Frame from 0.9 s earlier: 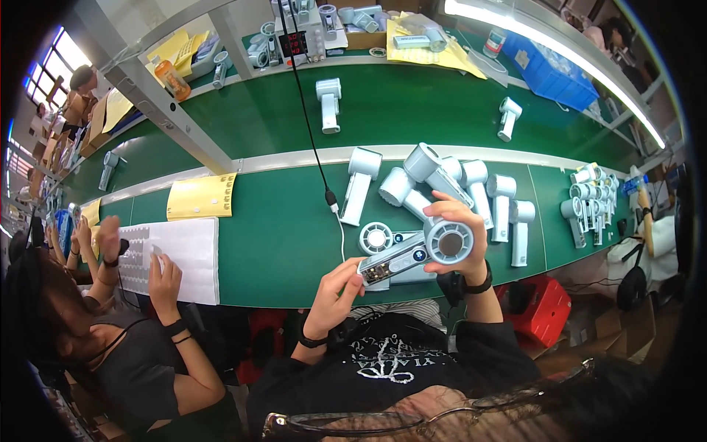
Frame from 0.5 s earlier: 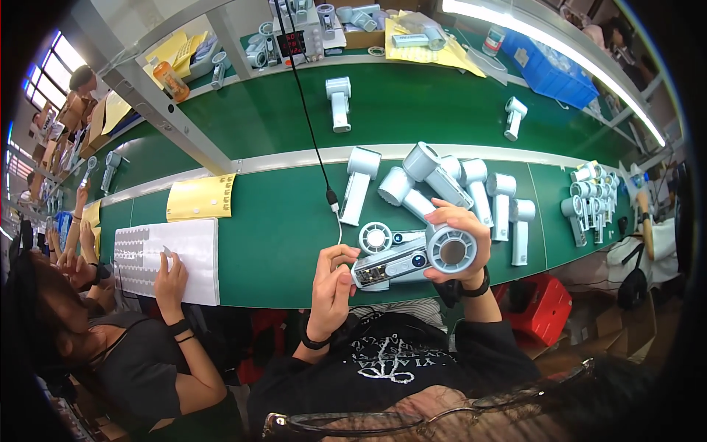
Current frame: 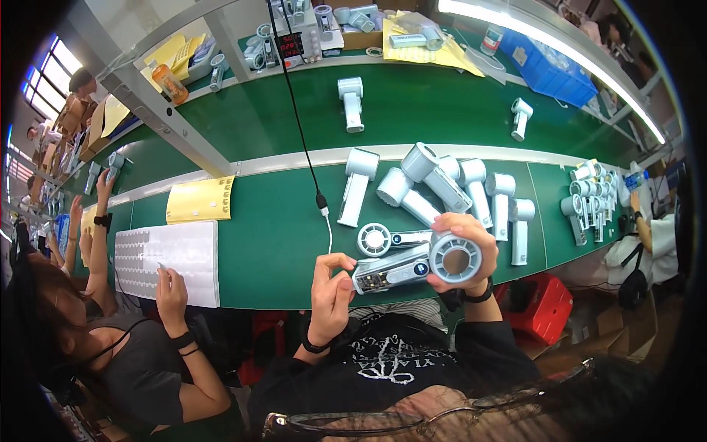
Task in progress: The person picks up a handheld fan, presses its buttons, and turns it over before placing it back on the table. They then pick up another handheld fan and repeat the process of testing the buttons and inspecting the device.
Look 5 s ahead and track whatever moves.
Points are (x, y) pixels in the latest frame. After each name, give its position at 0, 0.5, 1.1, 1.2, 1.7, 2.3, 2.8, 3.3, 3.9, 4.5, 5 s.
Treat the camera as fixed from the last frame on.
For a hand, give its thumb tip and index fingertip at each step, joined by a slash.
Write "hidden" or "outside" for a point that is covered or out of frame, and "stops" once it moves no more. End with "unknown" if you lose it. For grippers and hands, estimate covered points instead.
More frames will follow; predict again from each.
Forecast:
light blue handheld fan: (425, 264) (566, 256) (505, 141) (485, 117) (478, 104) stops
light blue handheld fan: (351, 103) (351, 103) (351, 103) (351, 103) (351, 103) (433, 93) (461, 201) (450, 207) (431, 209) (432, 215) (399, 216)
white charging cable on black lead: (329, 233) (319, 239) (321, 237) (324, 237) (321, 234) (323, 234) (346, 245) (344, 242) (346, 239) (344, 233) (346, 229)
left hand: (342, 276)/(349, 274) (293, 265)/(307, 265) (294, 256)/(306, 262) (291, 255)/(303, 260) (291, 254)/(302, 261) (312, 265)/(322, 279) (415, 295)/(397, 295) (404, 287)/(388, 289) (395, 260)/(398, 259) (386, 264)/(388, 260) (360, 268)/(367, 277)
right hand: (431, 281)/(463, 226) (599, 291)/(609, 214) (525, 134)/(516, 121) (503, 108)/(500, 102) (403, 111)/(420, 98) (436, 137)/(437, 109) (457, 224)/(430, 187) (440, 227)/(425, 193) (428, 226)/(414, 195) (397, 247)/(416, 203) (538, 321)/(496, 301)

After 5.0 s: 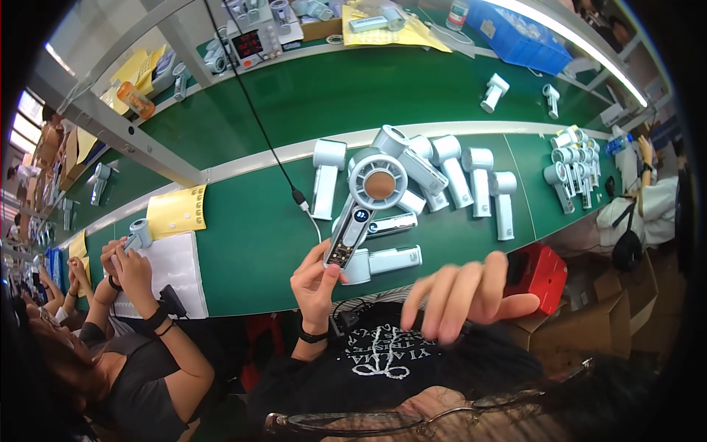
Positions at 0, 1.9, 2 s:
light blue handheld fan: (365, 207) (475, 218) (471, 207)
white charging cable on black lead: (316, 225) (283, 230) (283, 227)
left hand: (333, 263)/(344, 271) (281, 263)/(295, 257) (282, 262)/(296, 255)
right hand: (520, 306)/(469, 289) (500, 220)/(544, 173) (503, 218)/(542, 168)

